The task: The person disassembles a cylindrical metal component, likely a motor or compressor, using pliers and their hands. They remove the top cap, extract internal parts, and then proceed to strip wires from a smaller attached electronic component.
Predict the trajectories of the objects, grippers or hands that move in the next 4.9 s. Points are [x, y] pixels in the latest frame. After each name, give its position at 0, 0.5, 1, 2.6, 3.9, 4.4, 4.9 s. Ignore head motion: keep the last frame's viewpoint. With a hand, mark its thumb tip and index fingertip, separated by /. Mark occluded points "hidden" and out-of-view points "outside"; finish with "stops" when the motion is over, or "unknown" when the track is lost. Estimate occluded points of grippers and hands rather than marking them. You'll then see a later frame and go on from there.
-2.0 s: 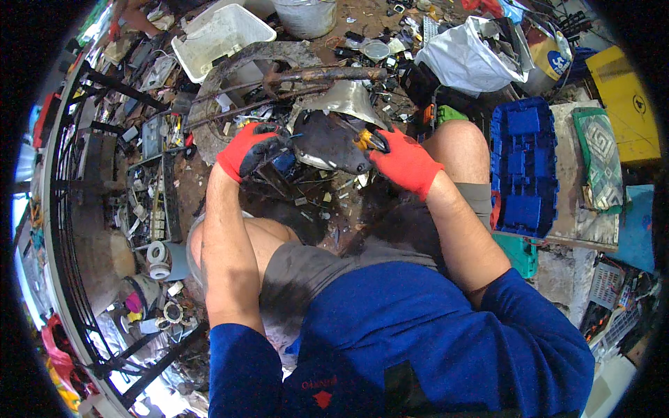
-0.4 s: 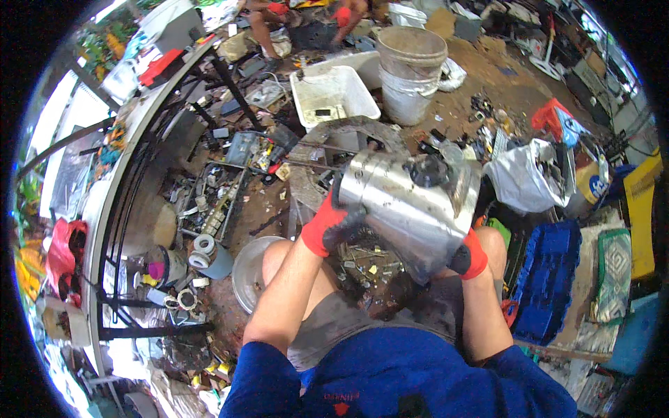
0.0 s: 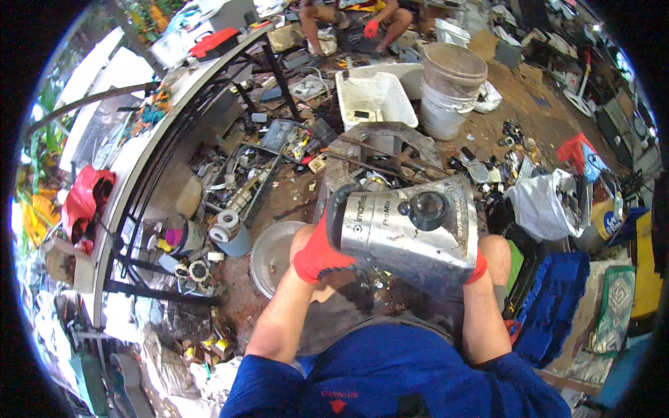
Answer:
stainless steel blender base housing: [406, 232] [188, 255] hidden hidden hidden hidden hidden
yellow-handled pliers: [470, 226] [441, 212] [434, 212] [478, 170] [421, 201] [422, 200] [439, 204]
small electric motor with wires: hidden hidden hidden [375, 189] [379, 198] [389, 200] [395, 199]
left hand: [364, 264]/[349, 191] [229, 321]/[148, 285] unknown
right hand: [446, 236]/[435, 222] [452, 214]/[456, 200] [438, 219]/[447, 205] [477, 180]/[472, 171] [425, 219]/[432, 194] [421, 212]/[430, 190] [405, 209]/[407, 189]

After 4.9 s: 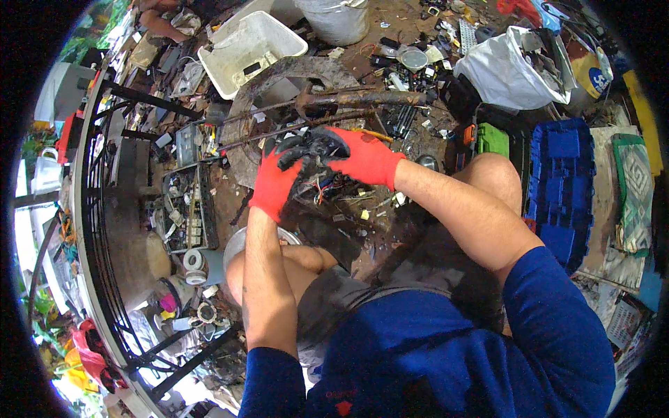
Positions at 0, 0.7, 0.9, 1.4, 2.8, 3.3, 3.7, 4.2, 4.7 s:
yellow-handled pliers: [371, 134] [341, 134] [357, 139] stops
small electric motor with wires: [313, 159] [308, 163] [315, 165] [307, 168] [304, 167] [299, 163] [283, 158] [280, 161] [280, 154]
rusty claw hammer: [358, 99] [358, 99] [358, 99] [358, 99] [352, 99] [342, 98] [337, 94] [336, 90] [337, 166]
left hand: [302, 164]/[300, 150] [308, 170]/[301, 153] [312, 169]/[305, 152] [296, 163]/[284, 149] [306, 178]/[308, 163] [312, 177]/[306, 160] [300, 184]/[272, 152] [291, 175]/[260, 150] [297, 167]/[269, 140]
right hand: [330, 165]/[321, 138] [360, 142]/[357, 117] [353, 158]/[349, 136] [336, 179]/[326, 169] [369, 113]/[368, 83] [367, 109]/[361, 86] [342, 103]/[353, 88] [350, 135]/[345, 105] [368, 224]/[372, 175]

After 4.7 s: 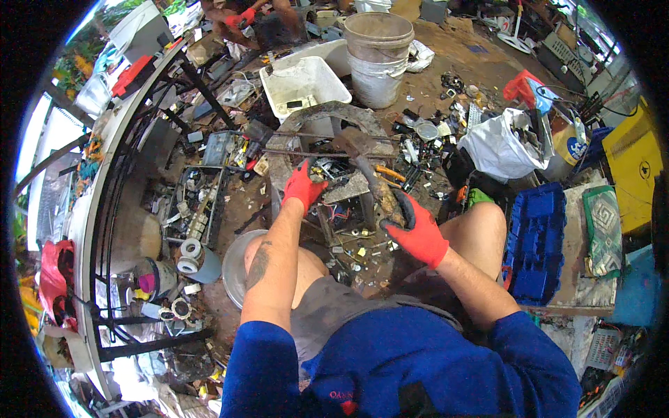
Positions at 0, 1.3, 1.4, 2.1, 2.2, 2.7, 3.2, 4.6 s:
small electric motor with wires: [317, 172] [328, 182] [330, 181] [330, 179] [333, 177] stops
rusty claw hammer: [372, 180] [392, 168] [399, 168] [386, 189] [382, 200] stops
left hand: [328, 187]/[311, 159] [333, 197]/[322, 163] [334, 198]/[324, 163] [331, 196]/[323, 164] [336, 195]/[327, 162] [336, 194]/[326, 162] [337, 201]/[326, 165] [337, 195]/[325, 161]
right hand: [387, 225]/[395, 191] [394, 226]/[405, 198] [396, 226]/[407, 199] [381, 232]/[392, 211] [389, 231]/[406, 216] [394, 231]/[410, 214] [384, 226]/[402, 213] [383, 225]/[402, 214]

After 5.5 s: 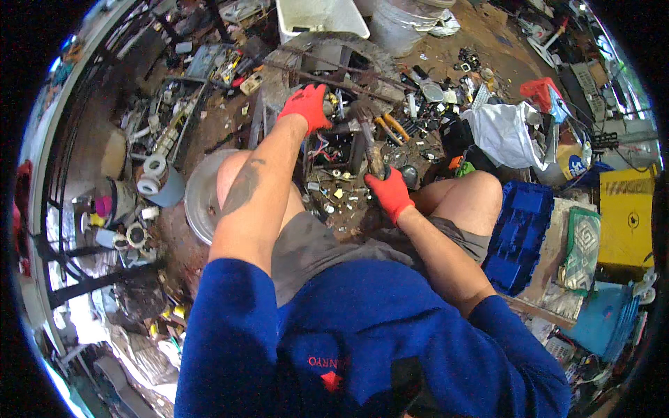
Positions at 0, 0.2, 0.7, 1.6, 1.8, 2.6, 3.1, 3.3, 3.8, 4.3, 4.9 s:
small electric motor with wires: [329, 104] [325, 105] [324, 107] [341, 76] [340, 79] [324, 64] [334, 70] [335, 71] [337, 73] [359, 71] [360, 70]
rusty claw hammer: [370, 143] [387, 119] [397, 89] [413, 99] stops
thin blue wire: hidden hidden hidden hidden [328, 130] hidden hidden hidden hidden [312, 94] [294, 111]
left hand: [329, 125]/[323, 90] [327, 124]/[316, 88] [324, 120]/[315, 93] [335, 91]/[326, 66] [341, 95]/[343, 74] [318, 75]/[311, 53] [333, 75]/[329, 60] [321, 62]/[323, 54] [318, 56]/[339, 57] [331, 74]/[340, 65] [301, 50]/[331, 54]
right hand: [367, 177]/[381, 166] [379, 155]/[397, 138] [409, 109]/[417, 93] [370, 90]/[369, 80] [374, 93]/[365, 84] [374, 112]/[364, 92] [354, 105]/[345, 87] [363, 101]/[355, 88] [354, 105]/[360, 70] [362, 95]/[366, 66] [376, 103]/[365, 88]

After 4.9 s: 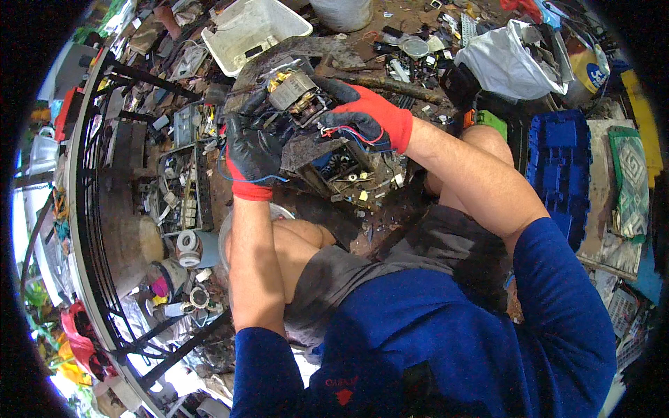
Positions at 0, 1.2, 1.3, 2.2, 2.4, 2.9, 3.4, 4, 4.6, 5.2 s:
small electric motor with wires: [296, 95] [299, 91] [301, 94] [291, 122] [295, 120] [295, 127] [297, 131] [299, 135] [305, 137] [319, 143]
thin blue wire: [254, 180] [235, 156] [231, 154] [208, 180] [206, 181] hidden hidden hidden hidden hidden
left hand: [226, 114]/[261, 93] [228, 110]/[270, 98] [236, 111]/[268, 105] [230, 116]/[239, 115] [234, 115]/[246, 117] [186, 129]/[218, 90] [299, 160]/[277, 105] [297, 155]/[282, 107] [298, 158]/[289, 111] [322, 173]/[314, 115]
right hand: [328, 125]/[312, 113] [326, 110]/[309, 100] [327, 117]/[313, 112] [328, 142]/[317, 134] [330, 122]/[312, 121] [324, 134]/[311, 134] [326, 146]/[308, 127] [340, 117]/[318, 91] [335, 134]/[318, 112] [342, 140]/[324, 126]

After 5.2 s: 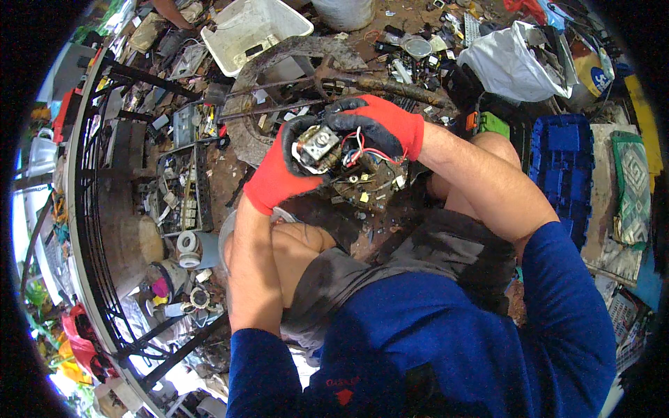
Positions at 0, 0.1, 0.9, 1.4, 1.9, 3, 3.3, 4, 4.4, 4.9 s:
small electric motor with wires: [318, 148] [312, 142] [298, 142] [295, 144] [292, 127] [298, 148] [296, 140] [293, 125] [292, 128] [297, 124]
left hand: [322, 179]/[313, 120] [317, 173]/[303, 115] [276, 146]/[303, 119] [267, 142]/[296, 116] [302, 136]/[293, 112] [277, 121]/[291, 107] [271, 121]/[278, 102] [313, 139]/[273, 93] [311, 147]/[245, 95] [304, 152]/[285, 113]
right hand: [342, 146]/[324, 132] [340, 142]/[327, 129] [323, 121]/[312, 99] [330, 123]/[312, 100] [323, 121]/[317, 95] [317, 133]/[310, 105] [319, 133]/[312, 109] [320, 126]/[310, 111] [320, 121]/[306, 109] [325, 117]/[311, 106]

